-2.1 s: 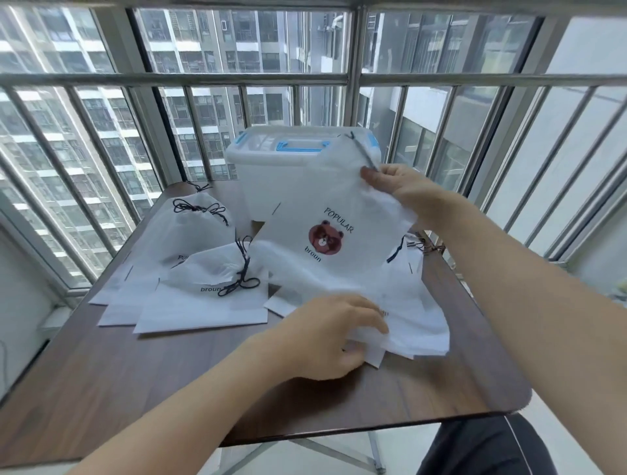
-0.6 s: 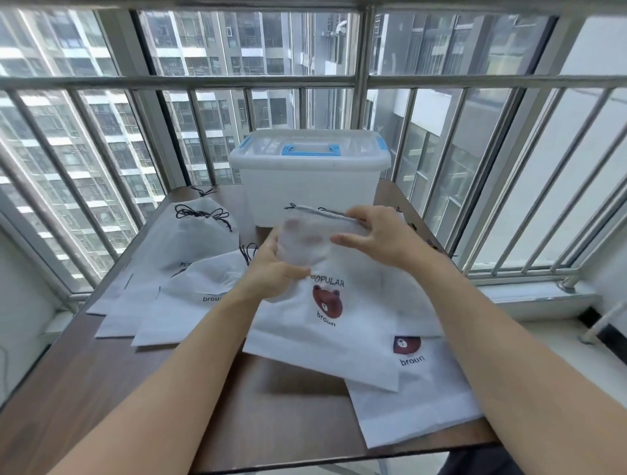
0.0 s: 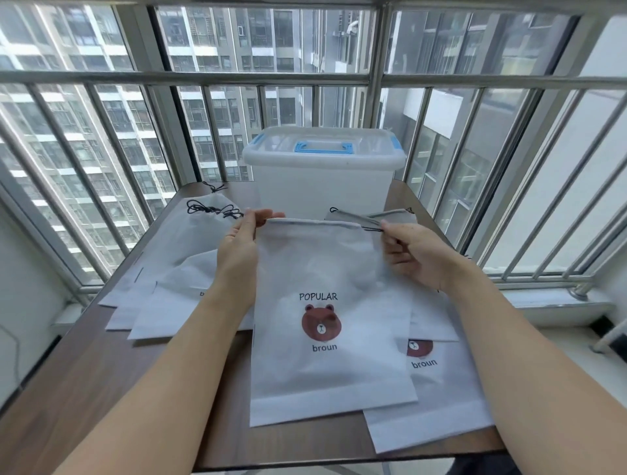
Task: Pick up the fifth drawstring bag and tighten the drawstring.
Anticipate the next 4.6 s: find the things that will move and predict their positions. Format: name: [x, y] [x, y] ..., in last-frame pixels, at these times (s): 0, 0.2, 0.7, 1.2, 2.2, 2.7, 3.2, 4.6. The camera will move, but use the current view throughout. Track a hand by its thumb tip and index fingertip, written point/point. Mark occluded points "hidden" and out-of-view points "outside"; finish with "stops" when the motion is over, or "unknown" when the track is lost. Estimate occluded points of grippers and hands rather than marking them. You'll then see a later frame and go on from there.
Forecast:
white drawstring bag with bear print: [325, 318] [327, 311] [336, 316] [334, 318] [328, 317] [329, 318] [319, 325] [320, 330]
left hand: [250, 211]/[270, 216] [233, 211]/[248, 217] [191, 198]/[210, 222] [305, 197]/[321, 203] [320, 227]/[334, 236] [302, 216]/[321, 212] [312, 217]/[333, 217] [296, 203]/[321, 205]
right hand: [382, 220]/[398, 240] [401, 205]/[411, 227] [435, 201]/[439, 218] [327, 200]/[324, 191] [333, 226]/[327, 227] [337, 209]/[333, 217] [342, 206]/[334, 224] [326, 226]/[317, 231]

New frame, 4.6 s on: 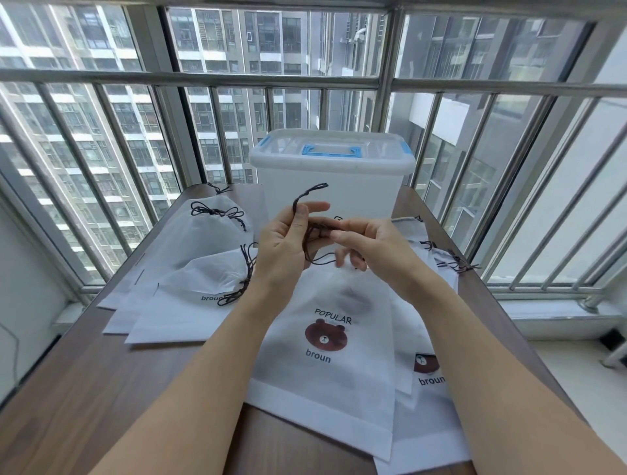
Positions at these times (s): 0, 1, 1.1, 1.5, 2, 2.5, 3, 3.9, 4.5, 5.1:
white drawstring bag with bear print: [325, 340] [311, 343] [308, 344] [348, 348] [339, 350] [362, 350] [347, 352] [349, 351] [352, 360] [349, 364]
left hand: [303, 207]/[329, 209] [316, 232]/[295, 199] [318, 236]/[304, 201] [335, 252]/[301, 276] [328, 225]/[327, 256] [326, 239]/[340, 252] [329, 240]/[343, 250] [325, 233]/[335, 250] [334, 247]/[341, 267] [336, 246]/[350, 255]
right hand: [334, 231]/[324, 236] [325, 283]/[336, 265] [330, 282]/[336, 268] [336, 269]/[373, 269] [341, 254]/[367, 268] [346, 255]/[369, 260] [350, 242]/[351, 260] [337, 239]/[331, 236] [338, 252]/[334, 248] [344, 235]/[342, 242]

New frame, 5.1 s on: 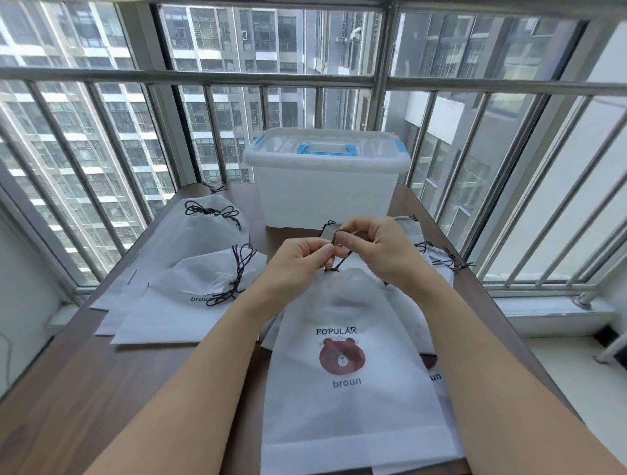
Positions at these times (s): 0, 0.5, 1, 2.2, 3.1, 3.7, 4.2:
white drawstring bag with bear print: [345, 362] [351, 357] [353, 357] [354, 354] [353, 339] [361, 343] [326, 345]
left hand: [331, 244]/[345, 253] [329, 245]/[334, 242] [333, 248]/[342, 250] [308, 232]/[335, 248] [319, 245]/[319, 234] [328, 246]/[329, 240] [329, 248]/[332, 239]
right hand: [339, 234]/[337, 240] [350, 225]/[344, 224] [344, 235]/[339, 235] [330, 253]/[333, 259] [332, 257]/[334, 259] [325, 253]/[338, 250] [327, 262]/[323, 244]

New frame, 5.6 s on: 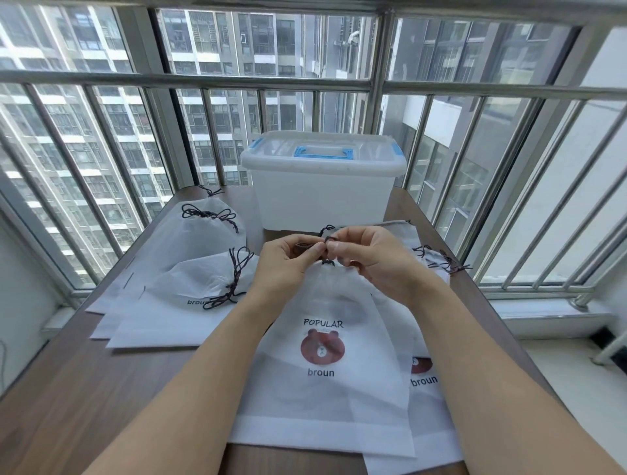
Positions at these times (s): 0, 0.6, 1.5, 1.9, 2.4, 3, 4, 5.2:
left hand: [323, 247]/[327, 246] [322, 247]/[327, 243] [326, 251]/[331, 247] [328, 251]/[330, 246] [328, 249]/[330, 242] [329, 254]/[331, 246] [333, 256]/[334, 251] [324, 251]/[325, 248]
right hand: [328, 251]/[325, 249] [322, 255]/[329, 244] [328, 260]/[326, 263] [343, 255]/[343, 257] [338, 264]/[331, 249] [344, 247]/[335, 243] [327, 252]/[331, 261] [330, 244]/[324, 250]

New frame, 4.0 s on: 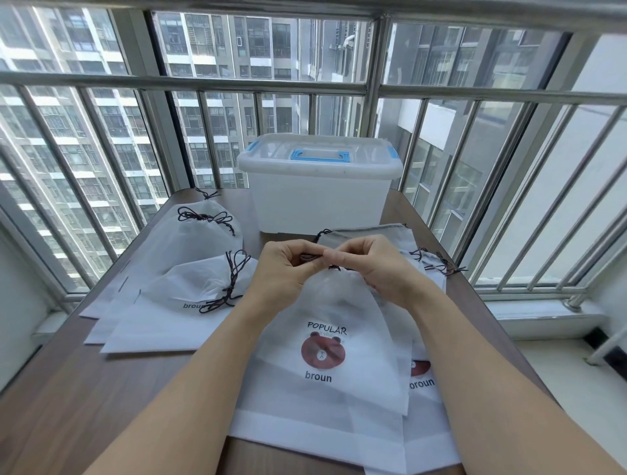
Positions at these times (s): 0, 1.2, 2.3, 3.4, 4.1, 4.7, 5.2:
white drawstring bag with bear print: [323, 351] [326, 350] [324, 349] [341, 357] [331, 354] [324, 351] [322, 356]
left hand: [330, 259]/[331, 254] [321, 254]/[322, 251] [323, 245]/[328, 256] [310, 253]/[320, 268] [316, 246]/[310, 247] [314, 250]/[324, 238] [326, 262]/[326, 256]
right hand: [324, 255]/[329, 264] [327, 247]/[321, 253] [323, 247]/[321, 254] [328, 250]/[325, 259] [328, 249]/[326, 258] [326, 251]/[324, 260] [327, 257]/[330, 266]

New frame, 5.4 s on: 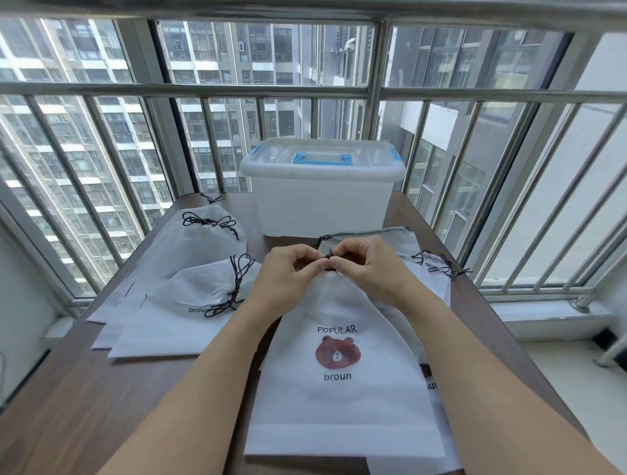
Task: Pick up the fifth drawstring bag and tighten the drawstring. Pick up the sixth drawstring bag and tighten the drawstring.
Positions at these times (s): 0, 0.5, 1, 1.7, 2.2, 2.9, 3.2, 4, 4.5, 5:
white drawstring bag with bear print: [339, 356] [346, 354] [326, 358] [337, 342] [323, 337] [318, 325] [253, 302] [241, 272] [229, 276] [229, 276]
white drawstring bag with bear print: hidden hidden hidden hidden [396, 339] [396, 339] [396, 339] [349, 327] [364, 312] [322, 337]
left hand: [328, 260]/[328, 264] [326, 253]/[333, 262] [326, 253]/[328, 261] [313, 247]/[317, 245] [303, 244]/[306, 243] [325, 267]/[317, 240] [267, 233]/[257, 216] [243, 241]/[199, 202] [335, 288]/[332, 277] [311, 257]/[302, 234]
right hand: [331, 260]/[333, 265] [332, 255]/[324, 255] [334, 257]/[328, 263] [349, 248]/[336, 243] [350, 256]/[343, 245] [339, 232]/[334, 237] [297, 270]/[289, 256] [355, 253]/[356, 245] [393, 214]/[390, 212] [340, 245]/[341, 246]

